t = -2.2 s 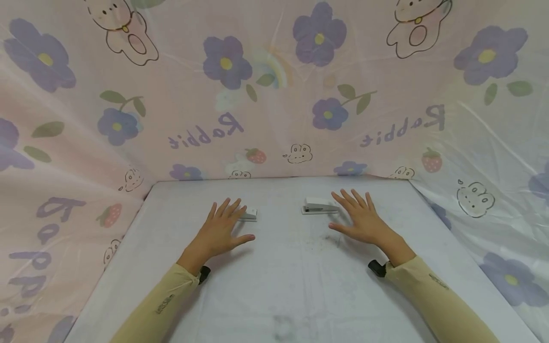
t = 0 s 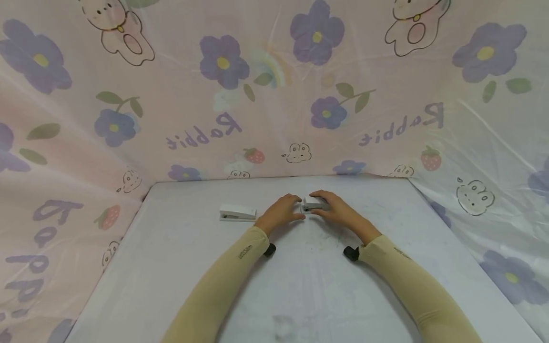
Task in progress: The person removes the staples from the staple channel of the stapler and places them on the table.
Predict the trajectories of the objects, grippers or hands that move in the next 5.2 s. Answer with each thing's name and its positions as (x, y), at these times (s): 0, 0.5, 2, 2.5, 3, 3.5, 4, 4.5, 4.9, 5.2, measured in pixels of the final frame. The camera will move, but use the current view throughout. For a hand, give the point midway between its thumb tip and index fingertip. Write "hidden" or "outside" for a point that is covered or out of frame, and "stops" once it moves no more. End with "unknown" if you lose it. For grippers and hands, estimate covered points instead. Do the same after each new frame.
white stapler: (317, 205) (317, 205) (319, 204) (322, 204) (326, 204) (329, 205) stops
right hand: (314, 204) (313, 203) (318, 196) (324, 193) (338, 190) (349, 189) (355, 193) (359, 197) stops

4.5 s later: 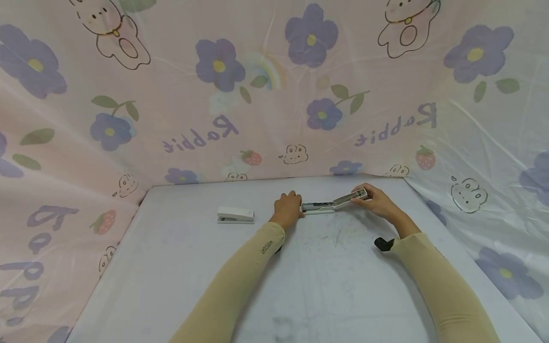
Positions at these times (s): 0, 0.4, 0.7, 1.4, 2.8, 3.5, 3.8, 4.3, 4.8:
right hand: (355, 196) (355, 199) (354, 198) (344, 194) (318, 209) (317, 209) (317, 208) (315, 205) (314, 204)

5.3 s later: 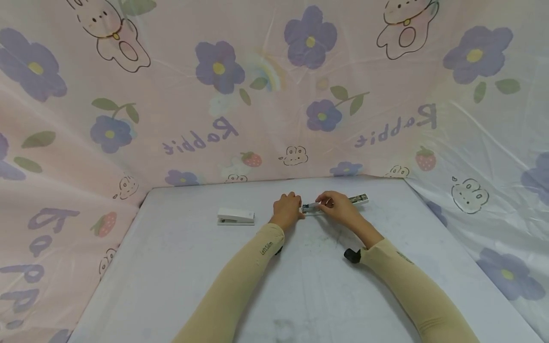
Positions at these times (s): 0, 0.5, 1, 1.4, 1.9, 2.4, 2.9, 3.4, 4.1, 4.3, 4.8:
silver strip of staples: (313, 205) (315, 211) (317, 221) stops
left hand: (305, 214) (305, 214) (305, 213) (305, 213) (305, 214) (304, 214) (298, 212) (282, 207) (250, 210) (242, 213) (224, 218)
right hand: (320, 206) (322, 212) (323, 220) (324, 222) (325, 224) (324, 224) (321, 224) (319, 218) (296, 215) (287, 215) (268, 215)

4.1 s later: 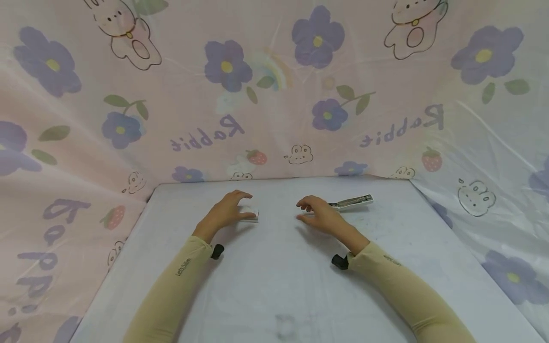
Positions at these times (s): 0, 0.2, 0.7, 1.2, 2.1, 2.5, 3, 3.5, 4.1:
left hand: (255, 208) (247, 210) (229, 214) (226, 217) stops
right hand: (300, 213) (292, 213) (273, 213) (259, 212) (237, 211) (231, 212) (232, 214) (232, 214) (235, 209)

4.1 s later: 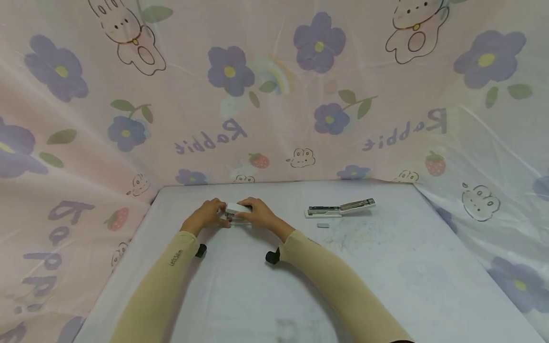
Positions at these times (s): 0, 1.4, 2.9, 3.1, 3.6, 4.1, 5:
white stapler: (240, 212) (245, 215) (250, 217) (250, 218) (252, 214) stops
right hand: (237, 211) (251, 204) (278, 213) (279, 214) (274, 212) (256, 215) (241, 222)

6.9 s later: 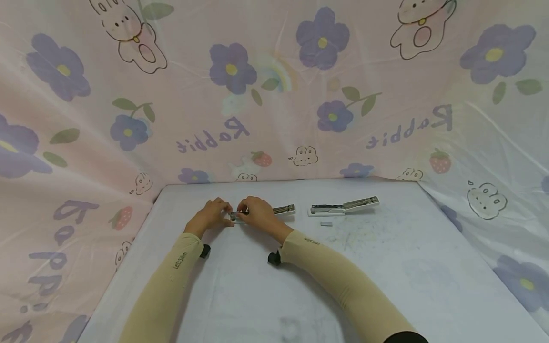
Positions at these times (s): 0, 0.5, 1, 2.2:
silver strip of staples: (234, 214) (237, 213) (240, 213) (249, 233)
right hand: (239, 214) (242, 213) (245, 213) (254, 233)

